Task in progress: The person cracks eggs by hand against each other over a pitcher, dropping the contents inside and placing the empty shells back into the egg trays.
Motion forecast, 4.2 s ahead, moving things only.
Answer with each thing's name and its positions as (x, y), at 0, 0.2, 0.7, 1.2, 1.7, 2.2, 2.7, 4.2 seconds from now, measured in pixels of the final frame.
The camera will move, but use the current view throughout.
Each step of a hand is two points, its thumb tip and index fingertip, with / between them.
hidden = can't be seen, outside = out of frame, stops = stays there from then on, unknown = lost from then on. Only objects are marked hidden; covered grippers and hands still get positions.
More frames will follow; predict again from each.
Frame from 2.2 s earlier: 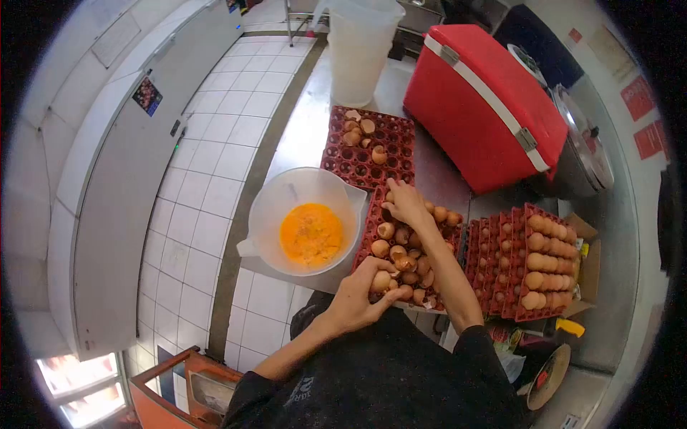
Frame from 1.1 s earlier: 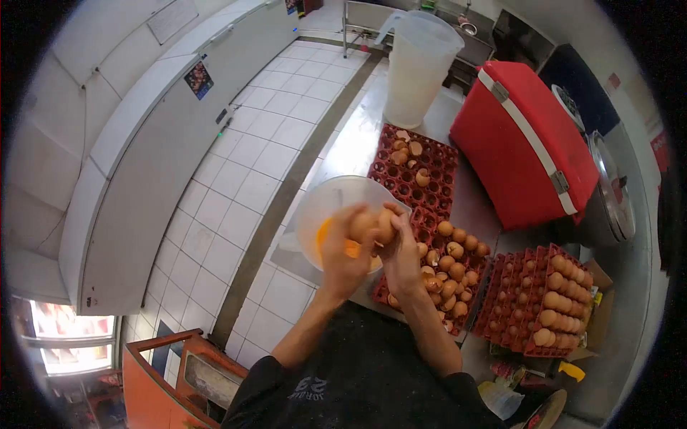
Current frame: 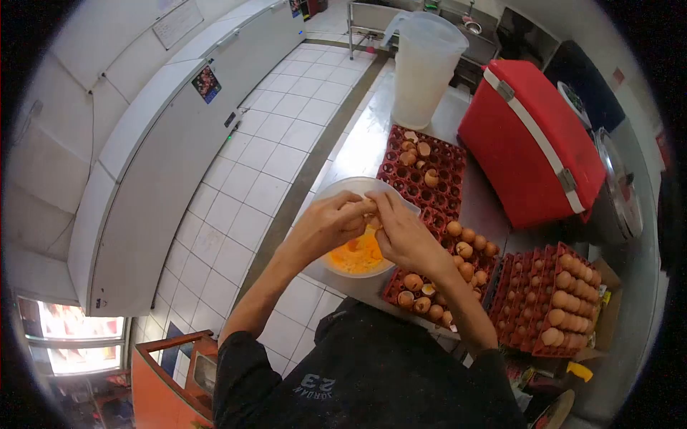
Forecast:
brown egg: (352, 222) (352, 221) (432, 292) (422, 290) (381, 252) (378, 223) (358, 229) (421, 304)
brown egg: (372, 212) (373, 216) (448, 278) hidden hidden hidden hidden hidden
brown egg: (454, 228) (454, 228) (454, 228) (453, 228) (445, 218) (395, 220) (386, 223) hidden
left hand: (362, 220)/(373, 203) (364, 220)/(374, 201) (443, 293)/(448, 264) (439, 293)/(434, 276) (404, 262)/(371, 228) (389, 226)/(370, 199) (370, 227)/(381, 200) (434, 308)/(432, 291)
right hand: (381, 226)/(372, 192) (382, 225)/(373, 192) (440, 272)/(444, 258) (449, 226)/(456, 213) (460, 212)/(440, 197) (406, 218)/(389, 201) (379, 231)/(375, 212) (462, 229)/(468, 221)

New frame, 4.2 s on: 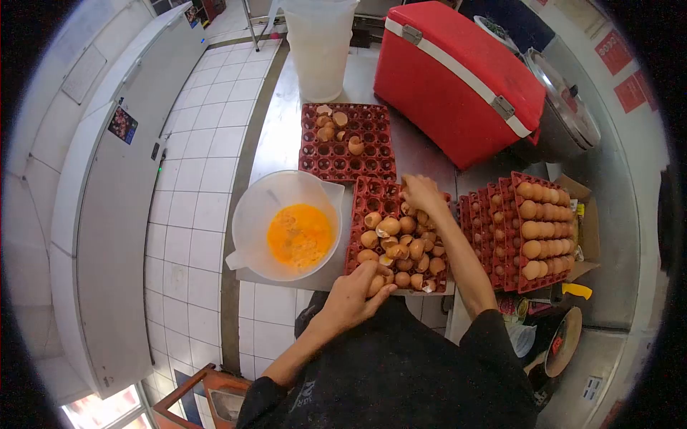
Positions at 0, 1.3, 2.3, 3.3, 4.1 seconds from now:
brown egg: (376, 284) (287, 233) (298, 250) (384, 270) (279, 233)
brown egg: (409, 194) (308, 215) (322, 226) hidden hidden
brown egg: (424, 196) (424, 196) (424, 196) (423, 195) (312, 218)
left hand: (391, 284)/(383, 268) (298, 227)/(290, 197) (318, 240)/(301, 215) (399, 282)/(403, 255) (295, 226)/(271, 206)
right hand: (403, 188)/(407, 178) (309, 196)/(303, 197) (315, 243)/(309, 206) (417, 188)/(427, 173) (326, 201)/(304, 196)

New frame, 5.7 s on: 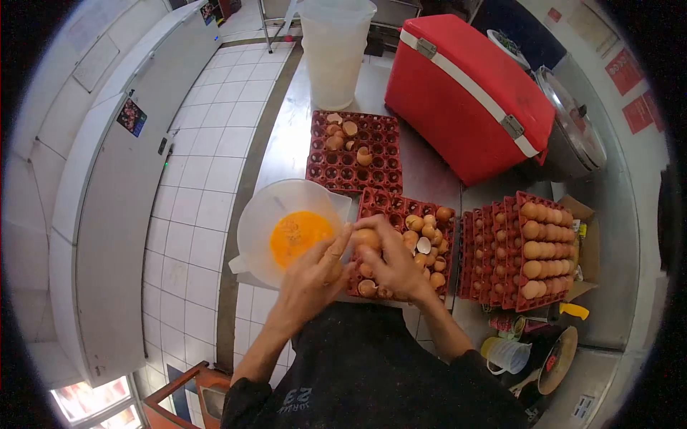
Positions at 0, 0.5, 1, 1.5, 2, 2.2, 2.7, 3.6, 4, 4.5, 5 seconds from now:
brown egg: (308, 269) (359, 303) (354, 258) (316, 239) (271, 255) (273, 255) (292, 259) (273, 288) (253, 242) (285, 229) (299, 231)
brown egg: (443, 214) (443, 213) (414, 214) (332, 230) (287, 245) (285, 241) (310, 240) (424, 232) hidden hidden hidden
left hand: (349, 264)/(349, 222) (382, 298)/(373, 282) (378, 257)/(359, 227) (323, 240)/(302, 220) (286, 254)/(283, 220) (286, 247)/(288, 219) (305, 250)/(305, 221) (289, 291)/(275, 274) (251, 239)/(245, 212) (294, 232)/(287, 204) (299, 247)/(310, 211)
right hand: (354, 250)/(353, 226) (436, 209)/(446, 202) (432, 201)/(413, 192) (347, 218)/(330, 208) (292, 253)/(282, 221) (296, 245)/(284, 212) (317, 249)/(304, 214) (416, 227)/(416, 214) (304, 248)/(291, 220) (294, 243)/(279, 208) (324, 240)/(303, 215)

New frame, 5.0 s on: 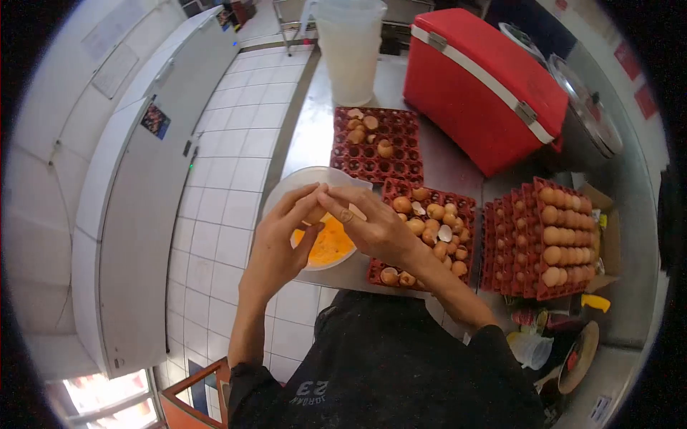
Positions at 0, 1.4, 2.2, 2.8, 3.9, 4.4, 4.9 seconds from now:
red egg tray with shells: (425, 236) (433, 214) (388, 145) stops
brown egg: hidden hidden hidden (456, 278) (456, 253) (342, 212) (338, 213)
brown egg: hidden hidden (442, 273) (442, 273) (415, 226) (319, 215) (311, 212)
left hand: (321, 224)/(330, 188) (402, 247)/(383, 219) (409, 257)/(411, 237) (424, 280)/(435, 261) (417, 242)/(408, 202) (324, 223)/(294, 203) (306, 216)/(299, 196)
right hand: (344, 218)/(323, 191) (505, 221)/(494, 222) (456, 159)/(454, 156) (449, 283)/(456, 266) (468, 250)/(457, 235) (332, 222)/(337, 196) (320, 218)/(312, 193)

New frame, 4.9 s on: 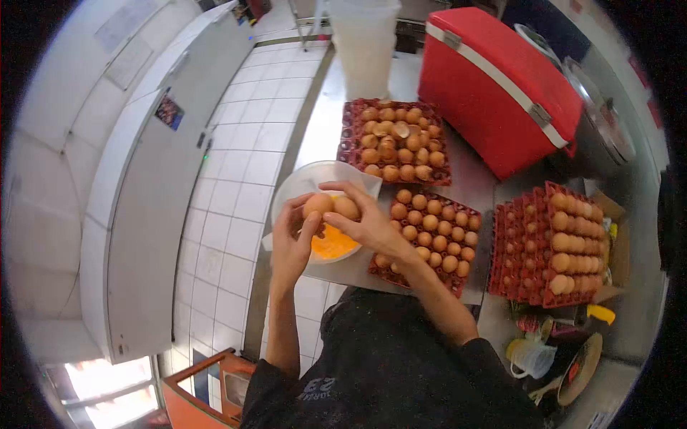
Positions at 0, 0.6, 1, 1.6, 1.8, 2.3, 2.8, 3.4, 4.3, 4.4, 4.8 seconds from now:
brown egg: (346, 209) (342, 209) (389, 229) (466, 301) (477, 290) (400, 202) (345, 211) (342, 207) (411, 243) (443, 267) (458, 293)
brown egg: (319, 207) (318, 203) (357, 215) (456, 284) (456, 284) (456, 284) (456, 284) hidden hidden hidden hidden
brown egg: hidden hidden hidden (427, 273) (427, 272) (346, 210) (319, 213) (314, 201) (386, 230) (421, 252) (438, 282)
left hand: (314, 210)/(308, 190) (319, 214)/(311, 190) (358, 228)/(358, 199) (422, 281)/(434, 271) (429, 273)/(439, 264) (364, 223)/(328, 199) (328, 220)/(303, 202) (310, 204)/(307, 184) (376, 240)/(383, 216) (413, 270)/(415, 240) (413, 276)/(425, 265)
right hand: (327, 213)/(320, 188) (325, 211)/(323, 180) (374, 229)/(371, 194) (458, 295)/(469, 277) (469, 280)/(475, 273) (407, 196)/(393, 180) (349, 205)/(339, 193) (324, 211)/(319, 187) (394, 241)/(392, 211) (426, 265)/(432, 237) (451, 283)/(458, 275)

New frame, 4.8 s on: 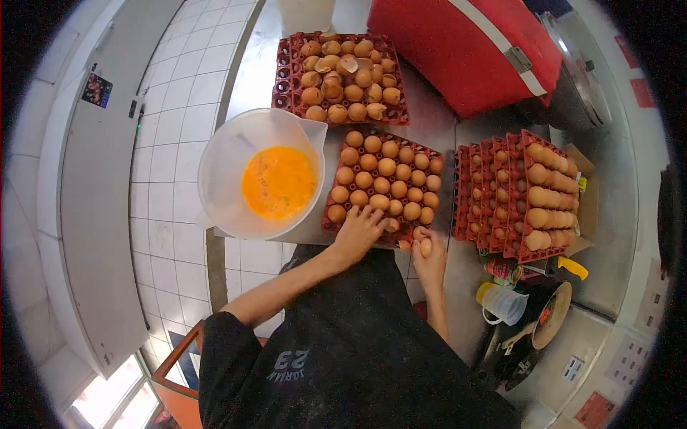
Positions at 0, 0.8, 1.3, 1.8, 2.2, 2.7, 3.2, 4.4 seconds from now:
brown egg: (425, 247) (421, 232) (303, 194) (277, 199) (279, 185) (286, 174) (404, 224) (361, 179)
brown egg: (370, 221) (383, 214) (268, 193) (229, 200) (240, 182) (246, 165) (372, 210) hidden
brown egg: (355, 218) (355, 218) (355, 218) (355, 218) (355, 218) (355, 218) hidden (296, 183)
left hand: (372, 230)/(385, 216) (396, 229)/(375, 190) (291, 196)/(246, 180) (239, 203)/(207, 188) (234, 180)/(221, 154) (244, 185)/(237, 147) (374, 230)/(357, 187) (320, 193)/(264, 166)
right hand: (417, 236)/(424, 227) (411, 217)/(411, 211) (311, 174)/(289, 167) (278, 179)/(252, 166) (255, 192)/(239, 155) (264, 176)/(248, 139) (384, 217)/(385, 186) (378, 165)/(349, 151)

